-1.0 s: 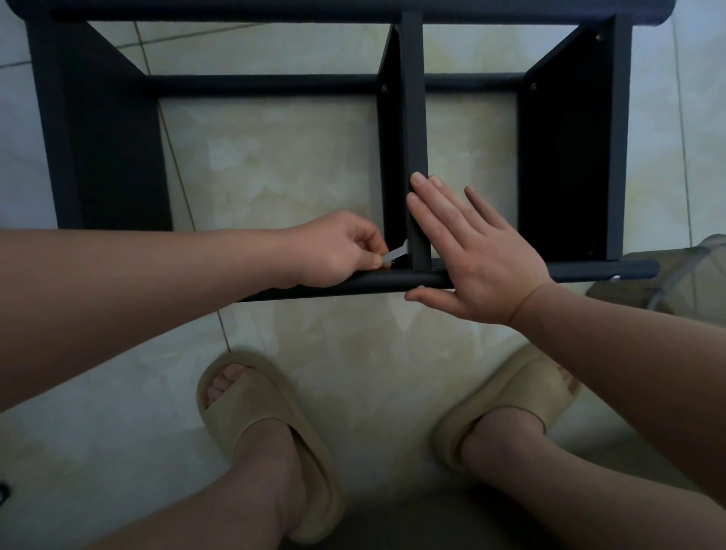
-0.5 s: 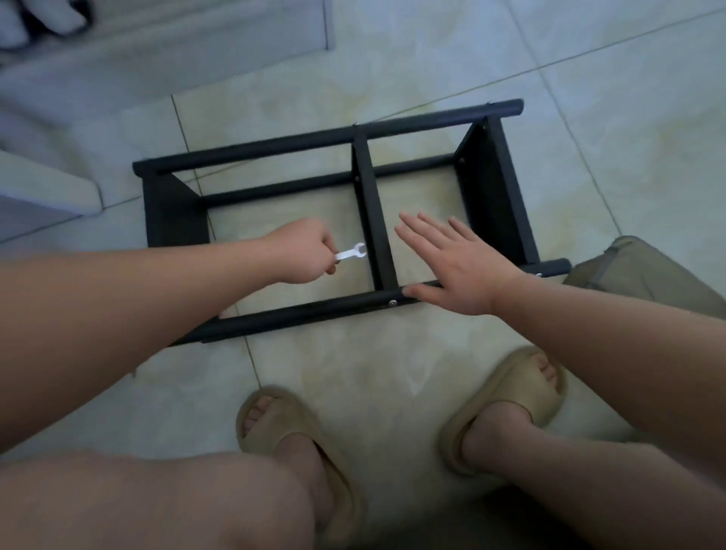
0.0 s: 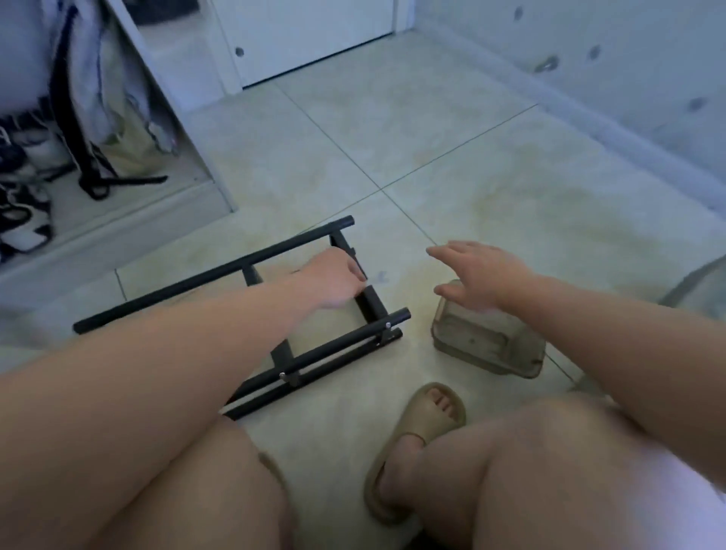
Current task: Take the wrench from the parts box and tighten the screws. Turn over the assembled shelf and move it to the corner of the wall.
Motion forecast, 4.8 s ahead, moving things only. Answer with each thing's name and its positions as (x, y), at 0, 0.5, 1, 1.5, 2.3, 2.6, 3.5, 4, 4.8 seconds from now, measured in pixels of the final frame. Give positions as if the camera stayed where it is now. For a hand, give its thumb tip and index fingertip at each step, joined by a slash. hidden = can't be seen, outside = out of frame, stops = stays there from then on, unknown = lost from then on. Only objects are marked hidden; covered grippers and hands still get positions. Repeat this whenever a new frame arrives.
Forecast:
small silver wrench: (330, 347) (399, 347) (464, 347) (464, 347) (464, 347) (464, 347) (464, 347) (464, 347) hidden
black three-tier shelf: (263, 318) (263, 318) (263, 318) (263, 318) (261, 318) (261, 284) (326, 145) (323, 166) (335, 152)
left hand: (360, 285)/(366, 289) (451, 312)/(452, 319) (435, 305)/(436, 312) (337, 307)/(336, 300) (267, 311)/(250, 310) (269, 278)/(261, 278) (326, 167)/(318, 171) (312, 210)/(302, 208) (214, 275)/(183, 219)
right hand: (434, 284)/(427, 244) (490, 318)/(489, 292) (480, 315)/(478, 288) (411, 284)/(407, 262) (363, 285)/(365, 274) (364, 239)/(363, 230) (345, 85)/outside (329, 144)/(307, 56) (284, 265)/(270, 176)

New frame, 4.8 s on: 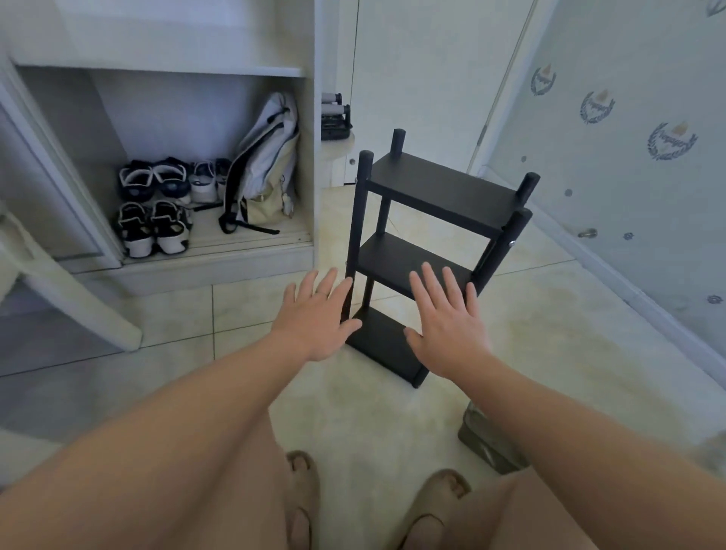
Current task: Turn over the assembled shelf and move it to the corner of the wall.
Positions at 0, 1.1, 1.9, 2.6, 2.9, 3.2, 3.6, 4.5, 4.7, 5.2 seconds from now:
black three-tier shelf: (417, 261) (417, 261) (417, 261) (431, 270) (441, 248) (469, 203) (494, 151) (542, 116) (547, 117) (551, 137)
left hand: (358, 314)/(347, 274) (320, 257)/(297, 241) (402, 132)/(378, 129) (402, 158)/(385, 174) (426, 127)/(405, 146) (462, 77)/(437, 105) (490, 32)/(469, 55) (544, 31)/(529, 43) (549, 39)/(535, 50) (553, 71)/(543, 80)
right hand: (405, 321)/(416, 267) (381, 261)/(379, 223) (506, 168)/(517, 154) (484, 197)/(518, 208) (507, 162)/(524, 188) (547, 99)/(559, 135) (557, 59)/(569, 84) (599, 39)/(602, 57) (600, 44)/(603, 59) (591, 79)/(594, 90)

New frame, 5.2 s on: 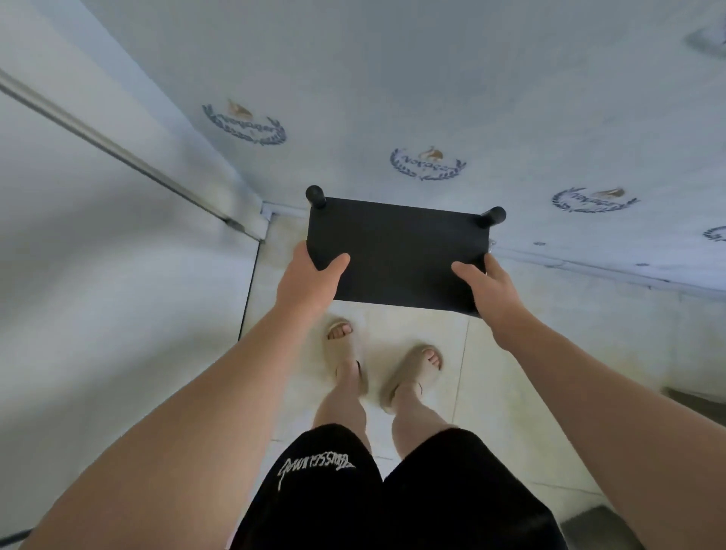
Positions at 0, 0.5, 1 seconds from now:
black three-tier shelf: (398, 255) (395, 210) (395, 213)
left hand: (343, 253)/(321, 246) (345, 192)/(325, 193) (349, 209)/(324, 199)
right hand: (456, 263)/(462, 253) (451, 208)/(454, 208) (444, 222)/(455, 212)

